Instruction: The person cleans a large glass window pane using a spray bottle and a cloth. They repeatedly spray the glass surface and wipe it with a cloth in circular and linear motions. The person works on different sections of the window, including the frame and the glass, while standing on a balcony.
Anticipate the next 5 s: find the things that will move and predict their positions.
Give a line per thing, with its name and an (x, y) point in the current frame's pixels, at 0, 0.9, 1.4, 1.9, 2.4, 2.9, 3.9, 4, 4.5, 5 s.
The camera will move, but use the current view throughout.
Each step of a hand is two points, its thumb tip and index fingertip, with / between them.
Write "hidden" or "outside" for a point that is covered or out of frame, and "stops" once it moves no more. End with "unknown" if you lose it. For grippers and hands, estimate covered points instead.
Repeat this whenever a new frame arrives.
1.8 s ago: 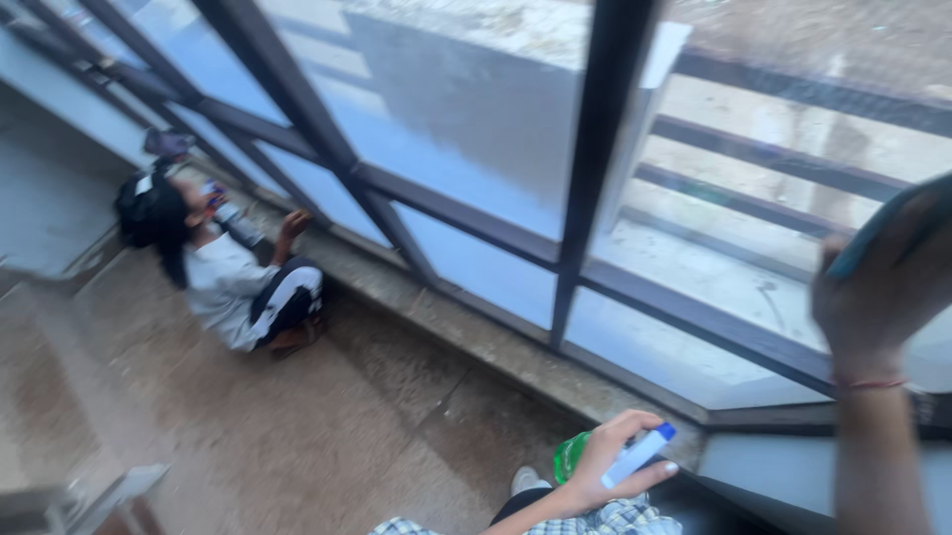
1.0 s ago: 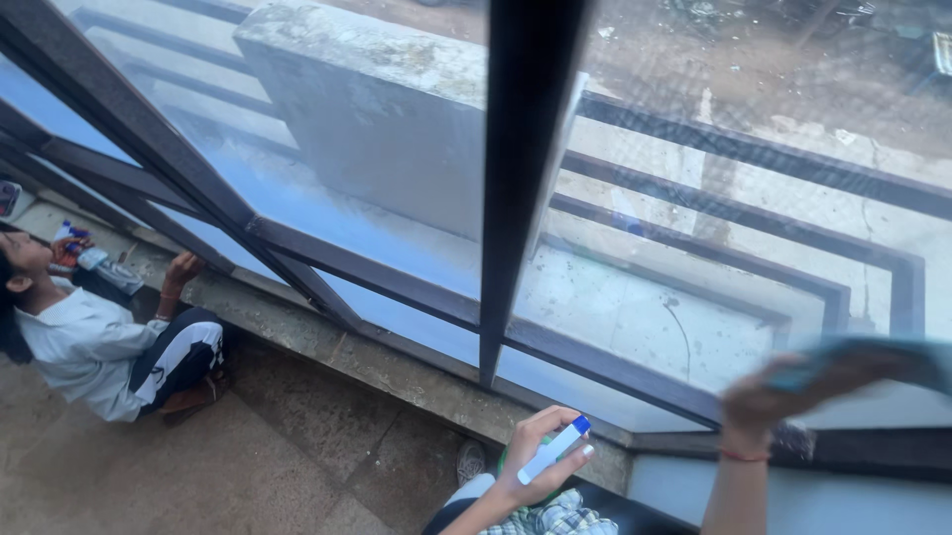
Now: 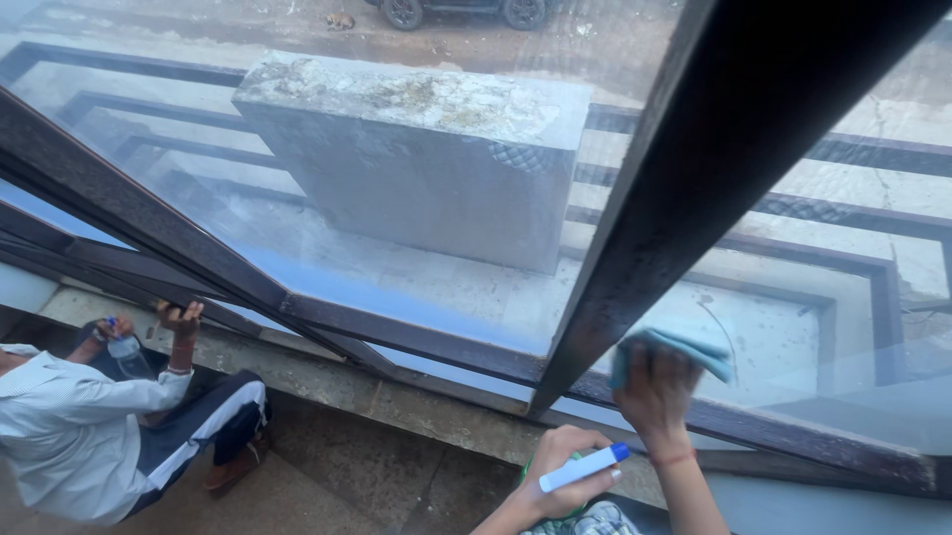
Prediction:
green spray bottle with white and blue nozzle: (565, 479) (635, 481) (652, 474) (646, 468) (640, 472) (638, 472) (633, 458) (636, 459) (674, 489) (877, 527)
teal cleaning cloth: (672, 354) (947, 252) outside (948, 260) outside outside outside outside outside outside
left hand: (616, 476)/(611, 461) (693, 470)/(683, 444) (708, 467)/(684, 434) (695, 459)/(678, 430) (686, 475)/(673, 447) (679, 468)/(681, 442) (660, 455)/(669, 422) (661, 454)/(667, 426) (714, 474)/(704, 451) outside/(932, 510)
right hand: (620, 361)/(634, 329) (824, 294)/(942, 241) (857, 321)/outside (797, 316)/(895, 253) outside outside outside outside outside outside

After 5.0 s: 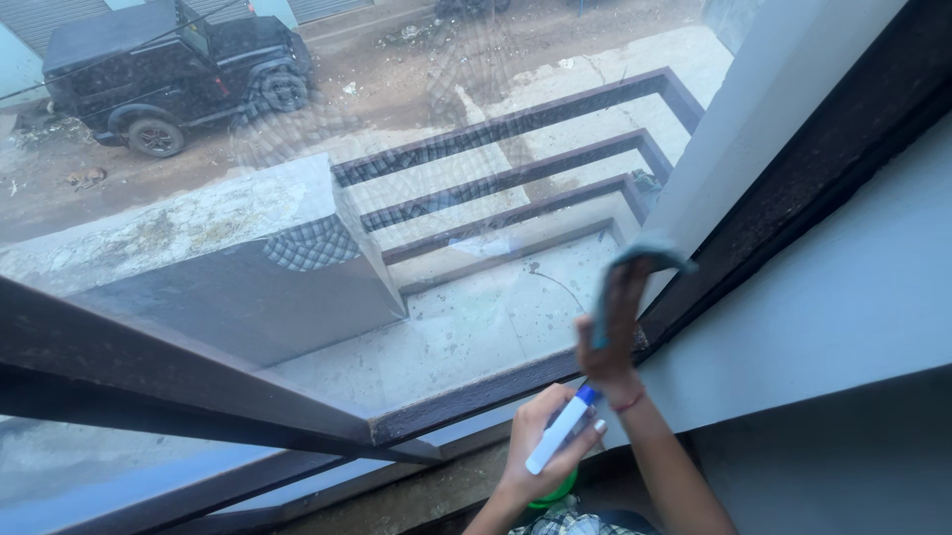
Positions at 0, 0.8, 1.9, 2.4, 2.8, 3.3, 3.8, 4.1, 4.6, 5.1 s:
green spray bottle with white and blue nozzle: (553, 453) (521, 472) (468, 516) outside outside outside outside outside outside outside
teal cleaning cloth: (634, 279) (580, 328) (525, 292) (398, 265) (381, 294) (414, 370) (411, 360) (428, 370) (431, 392) (409, 401)
left hand: (600, 428)/(585, 416) (556, 454)/(539, 440) (503, 480)/(489, 466) (451, 515)/(438, 499) outside/(406, 527) outside outside outside outside outside
right hand: (581, 323)/(616, 273) (539, 356)/(575, 317) (473, 342)/(492, 296) (346, 339)/(350, 283) (347, 354)/(341, 307) (389, 406)/(378, 373) (384, 400)/(380, 362) (404, 416)/(403, 373) (422, 433)/(412, 400) (391, 443)/(388, 406)

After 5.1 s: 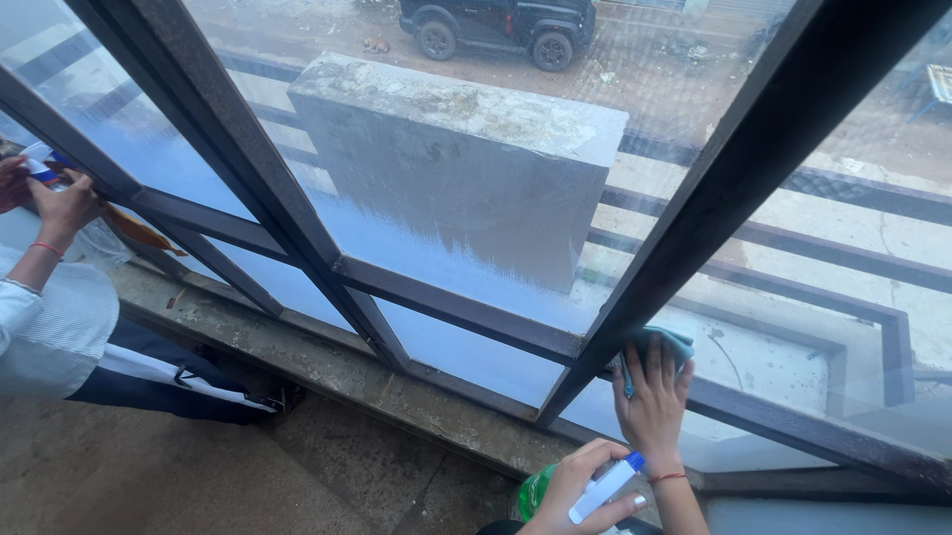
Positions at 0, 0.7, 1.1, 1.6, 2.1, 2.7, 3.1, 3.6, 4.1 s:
green spray bottle with white and blue nozzle: (582, 495) (581, 493) (592, 497) (601, 497) (615, 491) (659, 474) (711, 483) (804, 481) (834, 493)
teal cleaning cloth: (656, 351) (677, 378) (740, 391) (833, 403) (887, 419) outside outside (899, 423) outside
left hand: (640, 502)/(630, 463) (635, 498)/(624, 463) (647, 504)/(636, 467) (662, 505)/(648, 467) (678, 505)/(666, 467) (719, 484)/(702, 445) (769, 498)/(754, 460) (861, 494)/(842, 457) (891, 509)/(870, 469)
right hand: (616, 374)/(630, 343) (708, 388)/(709, 363) (770, 394)/(756, 364) (831, 401)/(831, 398) (899, 417)/(882, 402) (884, 414)/(950, 386) outside (839, 437)/(869, 410) (889, 412)/outside

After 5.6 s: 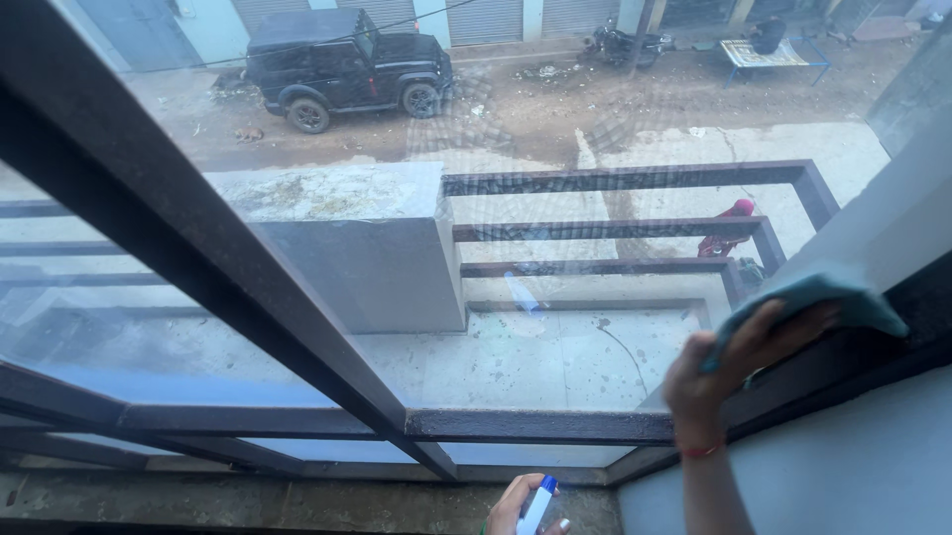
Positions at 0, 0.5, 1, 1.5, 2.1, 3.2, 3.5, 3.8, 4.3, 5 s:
green spray bottle with white and blue nozzle: (533, 513) (541, 510) (548, 521) outside outside outside outside outside outside (325, 529)
teal cleaning cloth: (806, 312) (712, 385) (590, 372) (653, 426) (604, 421) (646, 317) (432, 365) (579, 394) (456, 405) (347, 401)
left hand: (565, 516)/(553, 486) (552, 497)/(557, 494) (564, 509)/(570, 494) outside/(541, 509) outside/(495, 516) outside/(420, 505) outside/(411, 508) outside/(402, 500) (383, 524)/(383, 487) (359, 503)/(355, 473)
right hand: (709, 344)/(779, 307) (658, 404)/(696, 374) (550, 402)/(561, 373) (631, 430)/(673, 411) (590, 422)/(626, 403) (584, 334)/(648, 322) (419, 396)/(397, 373) (533, 399)/(574, 382) (418, 433)/(437, 399) (335, 430)/(347, 390)

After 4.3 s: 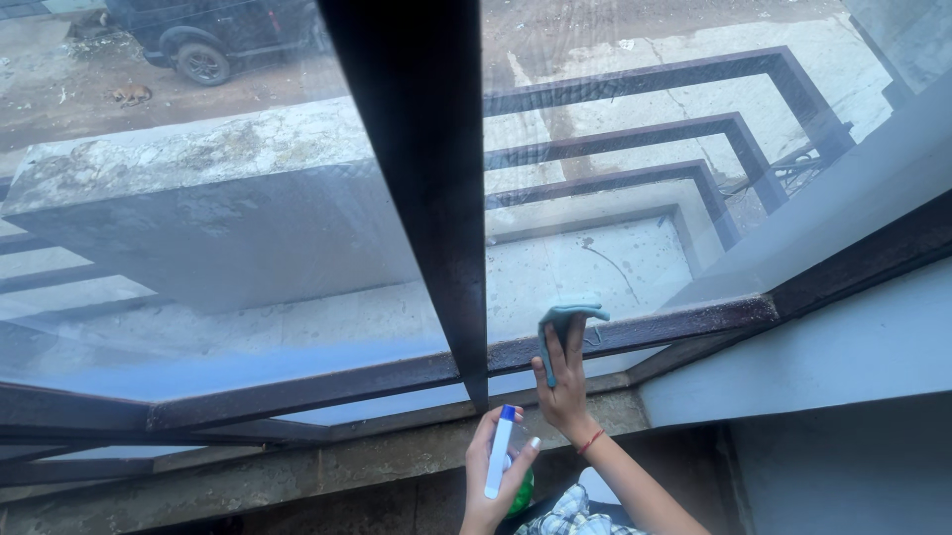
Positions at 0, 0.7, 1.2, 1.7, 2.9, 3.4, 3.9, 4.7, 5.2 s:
green spray bottle with white and blue nozzle: (504, 467) (481, 464) (488, 478) (495, 477) (487, 505) (486, 508) (490, 517) (481, 529) (488, 525)
teal cleaning cloth: (568, 322) (507, 328) (497, 312) (510, 276) (466, 352) (482, 349) (485, 357) (474, 329) (471, 325)
left hand: (536, 445)/(519, 414) (509, 431)/(492, 406) (519, 449)/(501, 424) (525, 450)/(508, 423) (514, 475)/(495, 448) (514, 482)/(495, 452) (518, 488)/(499, 458) (508, 494)/(487, 465) (516, 492)/(495, 462)
right hand: (534, 357)/(547, 321) (515, 356)/(491, 320) (502, 349)/(488, 278) (534, 328)/(492, 249) (492, 362)/(458, 369) (517, 358)/(475, 375) (525, 364)/(479, 382) (484, 331)/(450, 339) (476, 339)/(439, 346)

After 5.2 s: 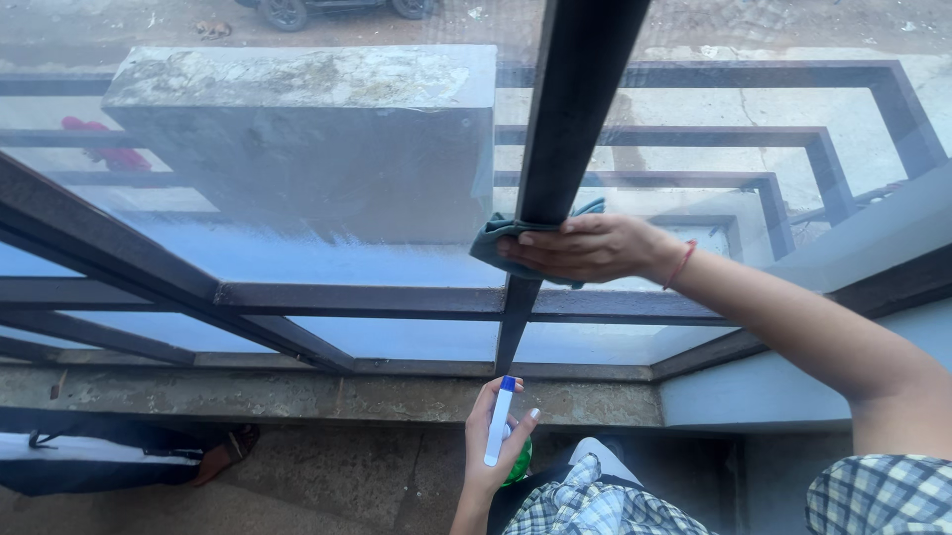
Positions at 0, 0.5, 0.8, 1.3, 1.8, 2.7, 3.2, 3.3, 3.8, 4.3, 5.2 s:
green spray bottle with white and blue nozzle: (503, 437) (502, 435) (503, 429) (510, 425) (508, 430) (550, 504) (532, 502) (517, 489) (419, 419) (390, 389) (385, 374)
teal cleaning cloth: (531, 242) (516, 288) (532, 225) (541, 153) (559, 116) (501, 247) (502, 235) (510, 233) (695, 247) (701, 307) (541, 276)
left hand: (535, 414)/(520, 385) (536, 412)/(520, 383) (535, 408)/(520, 380) (544, 408)/(529, 378) (541, 413)/(526, 383) (581, 479)/(560, 447) (572, 479)/(549, 445) (558, 467)/(538, 432) (461, 404)/(452, 374) (431, 392)/(431, 361) (421, 352)/(416, 331)
right hand: (531, 259)/(499, 253) (547, 307)/(508, 302) (530, 269)/(503, 252) (534, 196)/(503, 189) (542, 162)/(513, 149) (516, 271)/(483, 266) (522, 261)/(482, 258) (529, 261)/(494, 261) (712, 227)/(705, 210) (684, 298)/(710, 306) (528, 297)/(500, 270)

